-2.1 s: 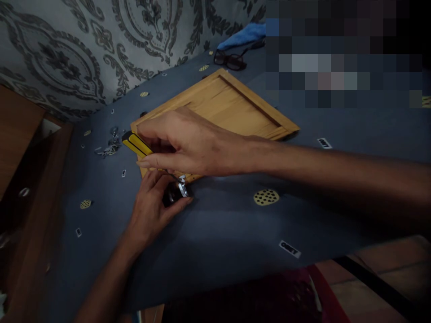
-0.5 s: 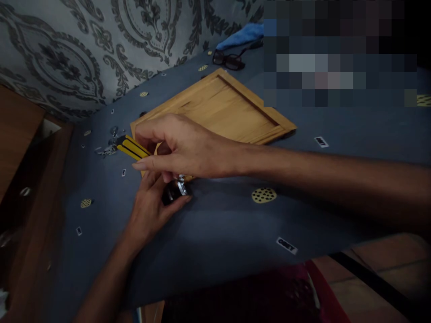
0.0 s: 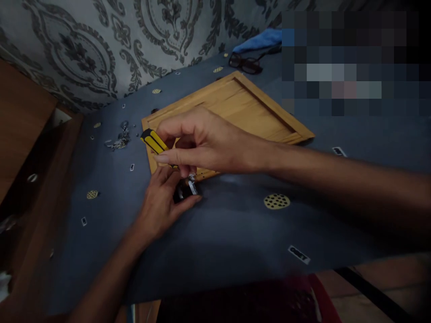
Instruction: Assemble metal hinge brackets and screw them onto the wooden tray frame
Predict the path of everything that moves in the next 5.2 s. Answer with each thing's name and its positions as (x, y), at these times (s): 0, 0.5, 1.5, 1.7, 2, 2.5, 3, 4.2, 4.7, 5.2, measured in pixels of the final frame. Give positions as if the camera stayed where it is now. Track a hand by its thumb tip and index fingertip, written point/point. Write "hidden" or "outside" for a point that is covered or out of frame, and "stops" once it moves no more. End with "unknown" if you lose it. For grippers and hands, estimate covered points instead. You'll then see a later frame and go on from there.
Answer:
yellow and black screwdriver: (164, 152) (168, 151) (166, 154) (166, 150) (170, 145) (171, 146) (170, 150) (163, 153) stops
right hand: (156, 158)/(178, 154) (159, 159)/(169, 159) (159, 165)/(163, 162) (155, 161)/(163, 157) (156, 153)/(178, 151) (161, 150)/(185, 150) (157, 158)/(183, 149) (149, 160)/(175, 152) (152, 161)/(183, 157) (153, 159)/(177, 153)

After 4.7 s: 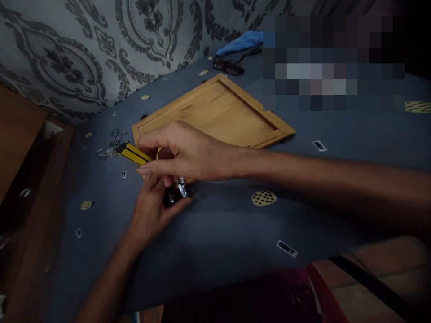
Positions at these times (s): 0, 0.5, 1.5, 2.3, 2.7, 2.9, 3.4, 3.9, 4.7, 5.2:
yellow and black screwdriver: (144, 161) (146, 160) (151, 158) (147, 158) (150, 157) (147, 161) (152, 152) (153, 152) (152, 160) (154, 159)
right hand: (136, 169)/(164, 164) (137, 167)/(158, 160) (140, 168)/(163, 157) (140, 167)/(163, 157) (142, 168)/(159, 162) (138, 171)/(162, 161) (135, 157)/(157, 156) (138, 159)/(160, 157) (137, 169)/(159, 159) (141, 170)/(166, 152)

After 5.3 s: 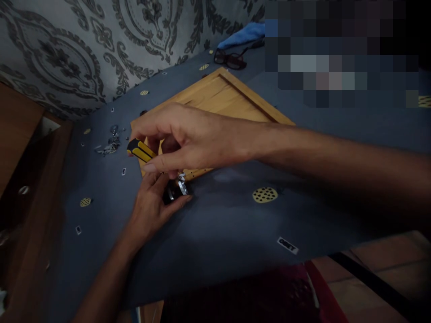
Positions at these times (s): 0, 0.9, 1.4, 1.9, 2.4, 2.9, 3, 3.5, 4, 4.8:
yellow and black screwdriver: (150, 157) (153, 148) (151, 154) (151, 156) (153, 157) (153, 153) (153, 139) (154, 150) (152, 152) (152, 161)
right hand: (142, 167)/(165, 153) (136, 152)/(162, 151) (140, 163)/(165, 155) (139, 163)/(156, 162) (139, 167)/(151, 163) (127, 156)/(159, 143) (119, 143)/(161, 128) (125, 152)/(158, 145) (128, 155)/(154, 149) (138, 170)/(156, 161)

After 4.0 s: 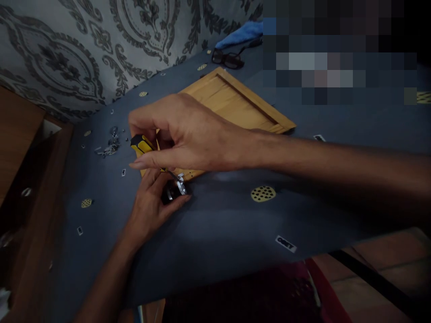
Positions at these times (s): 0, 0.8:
yellow and black screwdriver: (150, 153) (149, 162)
right hand: (126, 156)/(151, 150) (136, 171)/(153, 162)

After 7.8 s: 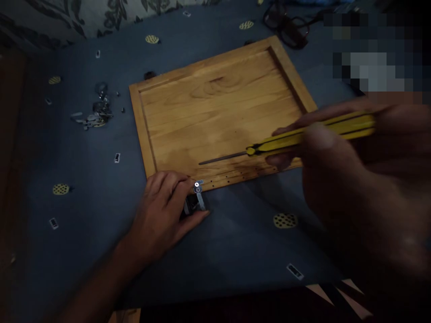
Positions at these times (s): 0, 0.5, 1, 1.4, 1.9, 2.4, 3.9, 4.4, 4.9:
yellow and black screwdriver: (279, 144) (229, 147) (225, 143) stops
small metal hinge bracket: hidden hidden hidden hidden hidden (74, 143) (132, 174) stops
left hand: (206, 203)/(199, 184) (203, 203)/(197, 185) (203, 205)/(197, 187) (206, 213)/(189, 169) (109, 136)/(115, 130) (101, 119)/(87, 108) (97, 121)/(84, 111) (85, 122)/(75, 113) (90, 157)/(97, 165)
right hand: (277, 143)/(278, 134) (241, 146)/(235, 140) (213, 189)/(200, 184) (215, 188)/(200, 183) (215, 178)/(196, 167) (219, 181)/(199, 175) stops

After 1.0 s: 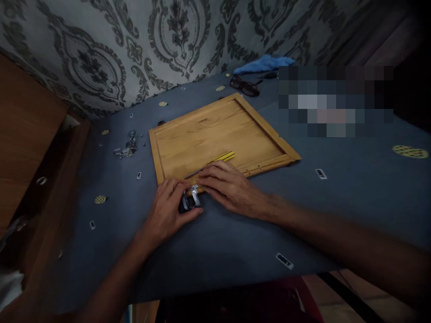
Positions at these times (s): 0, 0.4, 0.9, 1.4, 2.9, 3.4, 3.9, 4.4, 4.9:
small metal hinge bracket: hidden hidden hidden (120, 162) (150, 181) (150, 181) (150, 181) (138, 183) (128, 184)
left hand: (201, 204)/(194, 189) (202, 209)/(187, 176) (137, 160)/(141, 156) (131, 151)/(124, 145) (129, 152)/(122, 147) (123, 153)/(118, 148) (124, 174)/(127, 180) (151, 175)/(155, 174) (130, 191)/(127, 199)
right hand: (203, 187)/(195, 185) (205, 186)/(195, 185) (208, 183)/(193, 176) (210, 184)/(196, 182) stops

